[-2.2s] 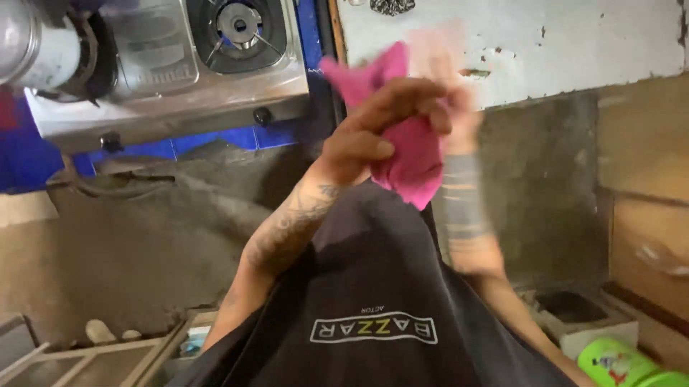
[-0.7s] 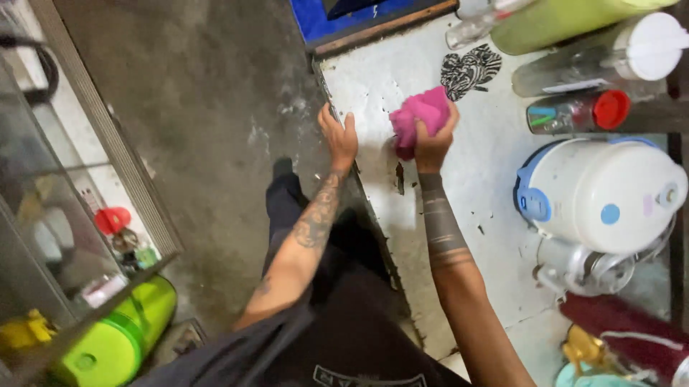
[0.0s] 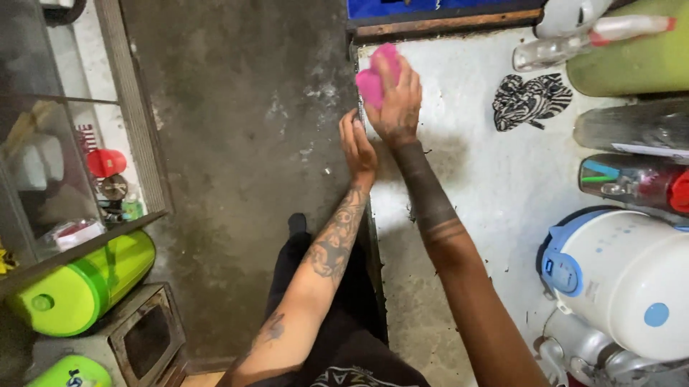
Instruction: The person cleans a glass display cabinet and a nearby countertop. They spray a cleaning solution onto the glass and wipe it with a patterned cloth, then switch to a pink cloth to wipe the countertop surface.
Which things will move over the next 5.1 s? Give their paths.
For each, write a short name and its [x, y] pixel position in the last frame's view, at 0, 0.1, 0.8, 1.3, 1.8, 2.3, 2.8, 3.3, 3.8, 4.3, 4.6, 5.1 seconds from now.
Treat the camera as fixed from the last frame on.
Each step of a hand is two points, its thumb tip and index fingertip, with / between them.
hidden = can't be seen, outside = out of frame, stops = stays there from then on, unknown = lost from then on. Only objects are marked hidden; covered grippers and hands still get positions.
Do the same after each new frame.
pink cloth: [379, 75] [397, 70] [473, 62] [483, 57] [403, 71] [372, 85] [408, 150] [405, 147] [423, 116] [463, 109] [470, 125] [434, 132]
right hand: [377, 72]/[380, 58] [401, 79]/[406, 47] [474, 51]/[476, 40] [475, 68]/[506, 38] [388, 78]/[386, 63] [371, 104]/[368, 77] [391, 141]/[395, 134] [387, 151]/[398, 130] [404, 115]/[416, 92] [458, 101]/[476, 88] [459, 123]/[481, 99] [408, 147]/[444, 115]

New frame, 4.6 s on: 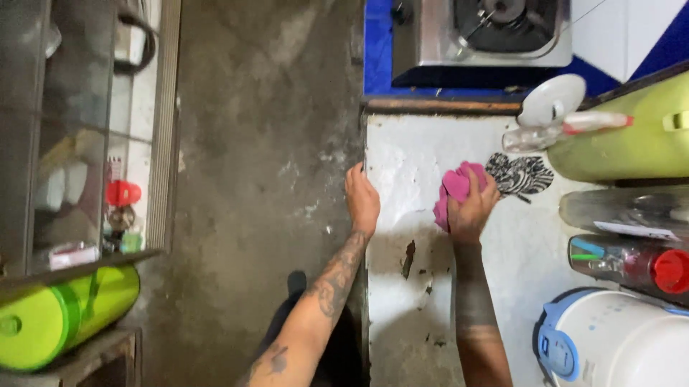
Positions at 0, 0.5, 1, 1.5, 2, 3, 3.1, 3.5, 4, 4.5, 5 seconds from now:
pink cloth: [460, 190] [426, 191] [391, 183] [385, 147] [390, 160] [550, 299] [549, 295] [451, 200] [414, 179] [414, 170] [417, 172]
left hand: [362, 174]/[363, 163] [361, 175]/[361, 166] [360, 178]/[360, 170] [370, 238]/[360, 221] [367, 239]/[358, 222] [384, 260]/[407, 255] [371, 251]/[396, 249] [393, 189]/[402, 158] [387, 195]/[403, 184] [405, 162]/[415, 153] [407, 175]/[424, 155]
right hand: [450, 188]/[469, 169] [402, 202]/[436, 176] [374, 193]/[394, 168] [374, 167]/[389, 138] [391, 168]/[396, 141] [667, 313]/[681, 298] [668, 318]/[682, 303] [501, 235]/[517, 220] [412, 193]/[429, 176] [405, 176]/[424, 166] [407, 189]/[427, 152]

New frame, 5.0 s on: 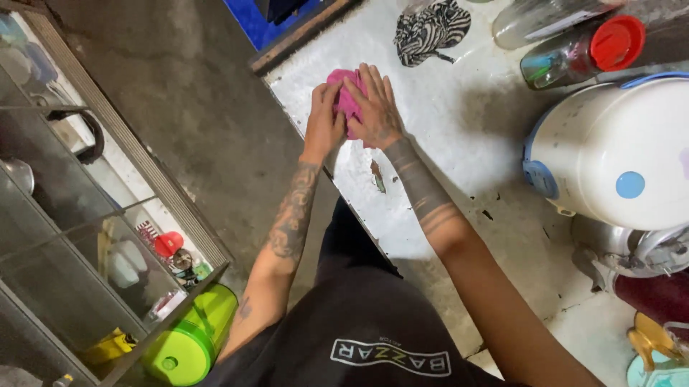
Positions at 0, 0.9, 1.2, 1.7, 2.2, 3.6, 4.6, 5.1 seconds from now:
pink cloth: [347, 97] [439, 90] [470, 58] [470, 66] [480, 70] [492, 81] [433, 123] [458, 125]
left hand: [338, 106]/[341, 77] [431, 97]/[441, 75] [432, 105]/[438, 78] [428, 112]/[431, 97] [418, 118]/[429, 96] [368, 161]/[350, 144] [375, 163]/[356, 146] [374, 158]/[354, 142]
right hand: [351, 116]/[345, 72] [436, 98]/[446, 62] [460, 67]/[485, 37] [471, 67]/[491, 36] [473, 81]/[489, 52] [482, 102]/[485, 83] [439, 129]/[440, 113] [455, 140]/[455, 125]

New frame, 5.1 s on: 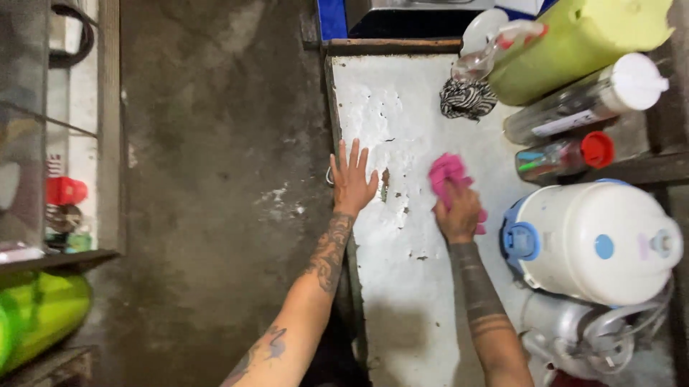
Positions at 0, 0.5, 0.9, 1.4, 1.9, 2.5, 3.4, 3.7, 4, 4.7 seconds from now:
pink cloth: [450, 183] [486, 170] [434, 176] [481, 182] [489, 165] [451, 164] [401, 179] [399, 232] [389, 162] [365, 143]
left hand: [376, 172]/[366, 149] [378, 170]/[365, 148] [378, 171]/[366, 149] [376, 171]/[365, 149] [375, 170]/[365, 148] [375, 166]/[367, 148] [361, 167]/[364, 150] [361, 166]/[363, 150] [360, 162]/[362, 150] [346, 160]/[342, 140]
right hand: [442, 196]/[448, 180] [459, 182]/[473, 167] [437, 188]/[441, 176] [469, 184]/[485, 180] [471, 172]/[490, 154] [444, 161]/[452, 153] [389, 177]/[389, 164] [391, 226]/[389, 217] [382, 163]/[385, 147] [359, 147]/[355, 135]

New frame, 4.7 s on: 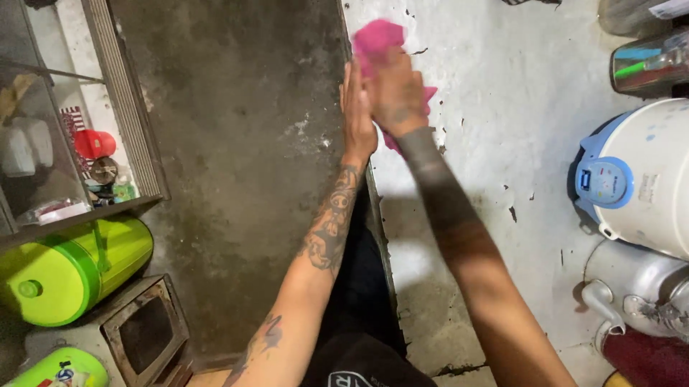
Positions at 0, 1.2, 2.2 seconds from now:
pink cloth: [385, 65] [393, 164] [419, 105]
left hand: [359, 94]/[353, 64] [354, 144]/[345, 114] [379, 135]/[371, 108]
right hand: [376, 72]/[371, 54] [375, 180]/[377, 171] [416, 114]/[412, 91]

